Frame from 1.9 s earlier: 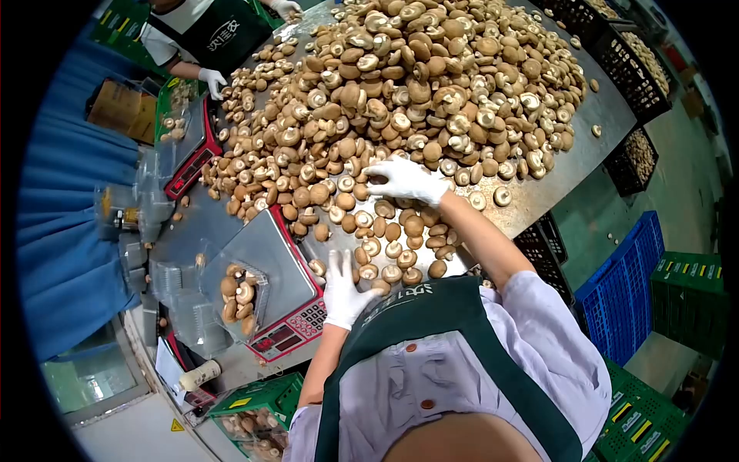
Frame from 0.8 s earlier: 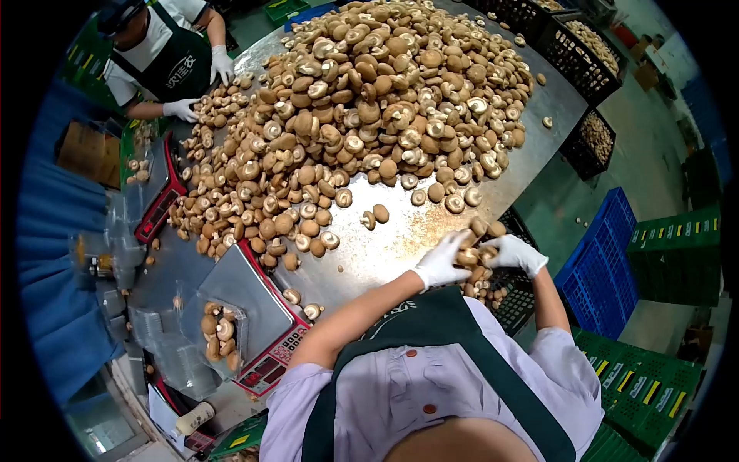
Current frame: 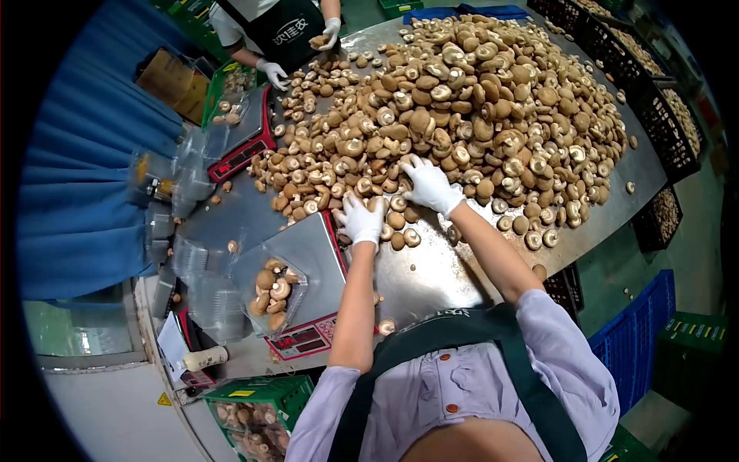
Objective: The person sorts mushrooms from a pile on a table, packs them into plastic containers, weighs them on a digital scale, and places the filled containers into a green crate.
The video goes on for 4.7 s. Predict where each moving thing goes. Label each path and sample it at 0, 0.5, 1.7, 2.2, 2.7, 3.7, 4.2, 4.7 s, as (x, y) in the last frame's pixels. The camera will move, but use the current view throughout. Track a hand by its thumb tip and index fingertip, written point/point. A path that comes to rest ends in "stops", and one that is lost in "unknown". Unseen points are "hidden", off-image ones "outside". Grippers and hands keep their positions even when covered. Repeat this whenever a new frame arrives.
small handful of mushrooms: hidden hidden (435, 219) (467, 281) (609, 273) hidden hidden hidden
left hand: (382, 199)/(349, 192) (440, 262)/(428, 240) (401, 229)/(394, 215) (461, 292)/(458, 264) (393, 325)/(394, 316) (451, 251)/(449, 224) (435, 255)/(429, 235) (392, 255)/(401, 251)
right hand: (405, 191)/(402, 165) (455, 251)/(451, 238) (436, 217)/(435, 208) (459, 280)/(451, 272) (604, 267)/(606, 267) (481, 266)/(491, 244) (483, 217)/(488, 200) (444, 264)/(444, 242)

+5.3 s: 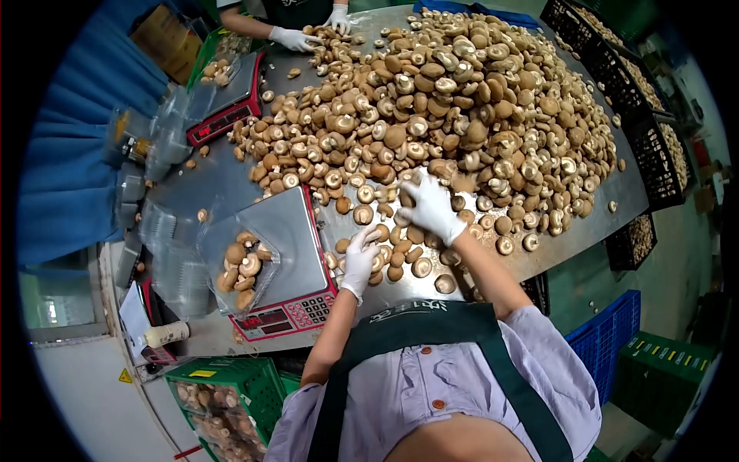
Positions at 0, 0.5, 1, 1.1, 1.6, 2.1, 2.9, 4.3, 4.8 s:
clear plastic clamshell container: (241, 268) (241, 268) (241, 268) (241, 268) (241, 268) (241, 268) (241, 268) (241, 268) (256, 262)
shiitake mushroom: hidden (378, 259) (388, 270) (388, 269) (303, 275) (235, 287) hidden hidden hidden
shiitake mushroom: hidden hidden (427, 193) (422, 203) (386, 232) (267, 247) (249, 255) hidden hidden
left hand: (374, 247)/(374, 228) (378, 262)/(379, 241) (389, 252)/(398, 236) (388, 258)/(396, 242) (320, 266)/(300, 256) (249, 290)/(229, 273) (184, 288)/(185, 279) (210, 266)/(206, 259) (198, 253)/(203, 242)
right hand: (404, 209)/(403, 183) (445, 226)/(446, 207) (423, 200)/(427, 173) (418, 215)/(420, 185) (390, 249)/(376, 224) (260, 260)/(250, 236) (345, 233)/(344, 216) (254, 253)/(244, 236) (280, 238)/(266, 231)

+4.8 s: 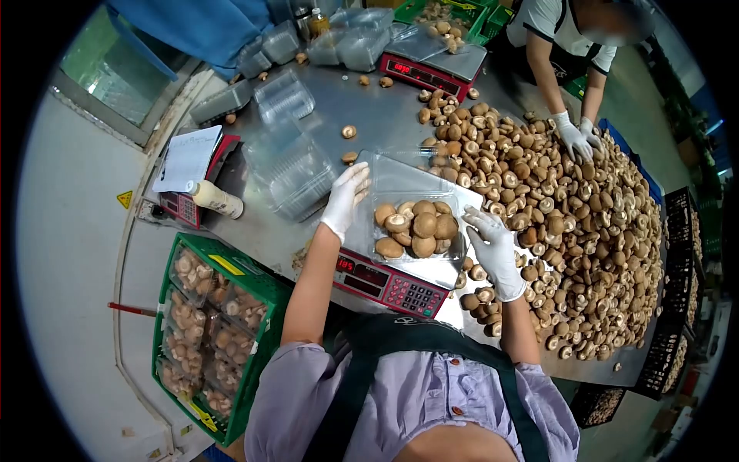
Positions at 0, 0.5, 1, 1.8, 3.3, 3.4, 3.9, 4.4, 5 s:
clear plastic clamshell container: (416, 226) (415, 226) (419, 227) (411, 296) (181, 285) (181, 285) hidden hidden hidden
clear plastic clamshell container: hidden hidden hidden (290, 172) (290, 172) (290, 172) (299, 170) (321, 136) (404, 217)
left hand: (362, 170)/(366, 163) (382, 243)/(375, 210) (375, 255)/(375, 250) (378, 266)/(368, 244) (225, 284)/(202, 278) (239, 257)/(228, 246) (298, 195)/(294, 185) (329, 182)/(333, 176) (425, 257)/(426, 240)
right hand: (469, 231)/(465, 217) (483, 241)/(484, 226) (458, 260)/(459, 254) (476, 274)/(470, 269) (388, 314)/(389, 310) (399, 310)/(399, 306) (444, 315)/(445, 310) (470, 318)/(469, 313) (515, 326)/(515, 322)

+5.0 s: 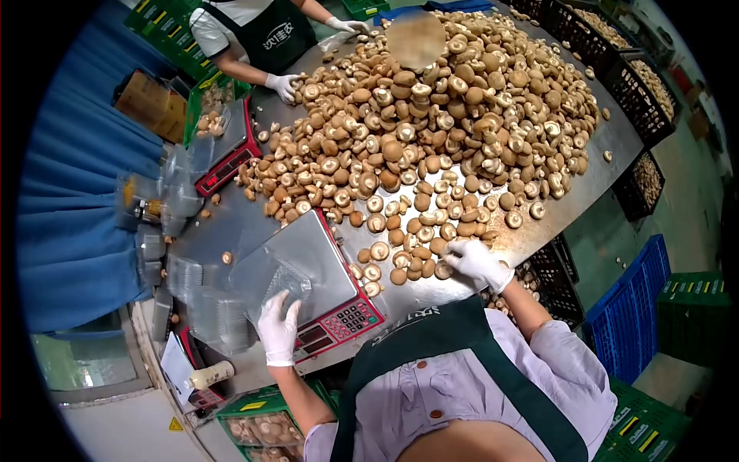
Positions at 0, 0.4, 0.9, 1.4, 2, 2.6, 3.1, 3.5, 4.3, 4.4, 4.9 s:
handful of shiitake mushrooms: hidden hidden (452, 207) (419, 247) (402, 252) (402, 255) (409, 253) (405, 257) (392, 256) (388, 255) (406, 264)
left hand: (296, 305)/(287, 294) (423, 233)/(420, 218) (460, 213)/(454, 195) (409, 234)/(422, 233) (387, 234)/(402, 231) (369, 244)/(394, 236) (377, 230)/(410, 224) (380, 236)/(401, 233) (362, 241)/(394, 229) (358, 239)/(385, 226) (389, 249)/(414, 244)
right hand: (445, 258)/(445, 253) (475, 220)/(476, 205) (489, 200)/(485, 201) (457, 194)/(458, 186) (390, 172)/(388, 151) (384, 162)/(380, 149) (393, 220)/(381, 205) (381, 198)/(373, 181) (386, 181)/(384, 170) (391, 181)/(387, 171) (413, 195)/(408, 191)

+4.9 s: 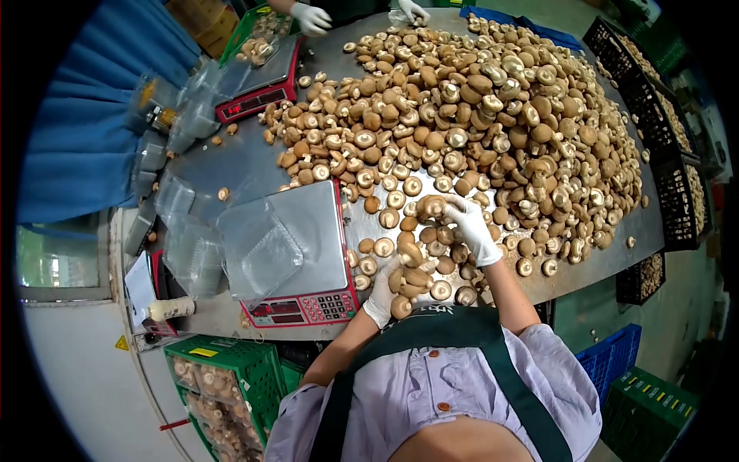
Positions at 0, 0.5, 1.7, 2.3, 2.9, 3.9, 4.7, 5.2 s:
clear plastic clamshell container: (266, 256) (266, 256) (266, 256) (266, 256) (266, 256) (262, 242) stops
handful of shiitake mushrooms: (409, 275) (255, 255) (264, 245) (264, 245) (264, 245) hidden hidden hidden
small handful of mushrooms: hidden hidden (389, 231) (379, 267) (406, 273) (258, 238) (249, 232) hidden
left hand: (398, 255)/(424, 257) (240, 251)/(244, 226) (390, 228)/(399, 214) (378, 248)/(387, 241) (393, 245)/(427, 249) (241, 234)/(232, 230) (233, 248)/(224, 244) (255, 258)/(239, 249)
right hand: (443, 207)/(438, 200) (437, 177)/(431, 179) (476, 244)/(474, 237) (441, 244)/(448, 230) (440, 266)/(436, 240) (443, 270)/(445, 258) (436, 178)/(445, 173) (424, 195)/(434, 171)

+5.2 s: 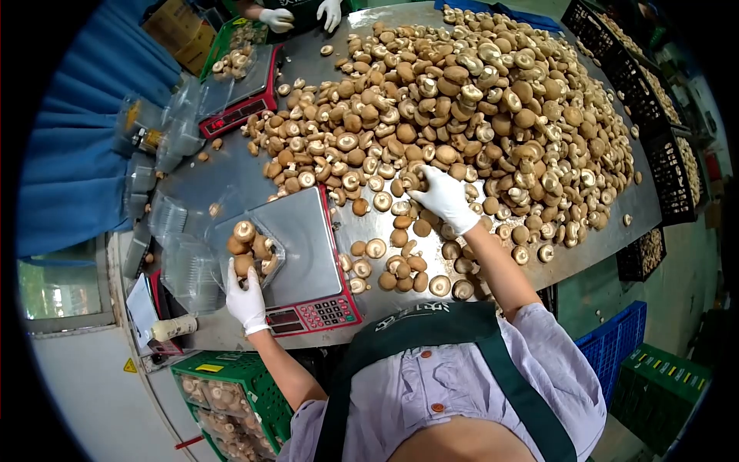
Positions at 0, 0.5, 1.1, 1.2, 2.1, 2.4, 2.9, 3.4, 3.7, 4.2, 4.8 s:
shiitake mushroom: hidden (439, 168) (404, 243) (403, 259) (231, 268) (235, 260) (235, 260) (235, 260) (235, 260) hidden hidden
small handful of mushrooms: hidden hidden hidden hidden hidden hidden hidden hidden (436, 255) (503, 252) (580, 300)
left hand: (249, 271)/(233, 263) (293, 262)/(283, 246) (386, 228)/(409, 223) (386, 232)/(408, 227) (228, 274)/(215, 267) (210, 284)/(208, 275) (380, 258)/(388, 253) (374, 262)/(381, 258) (380, 260)/(386, 253) (401, 259)/(407, 253) (414, 258)/(415, 252)
right hand: (410, 192)/(419, 167) (432, 174)/(442, 158) (403, 256)/(400, 226) (403, 271)/(395, 235) (458, 148)/(456, 141) (436, 172)/(439, 154) (402, 229)/(401, 217) (426, 260)/(419, 234) (440, 258)/(436, 239) (520, 250)/(504, 236) (590, 295)/(588, 291)

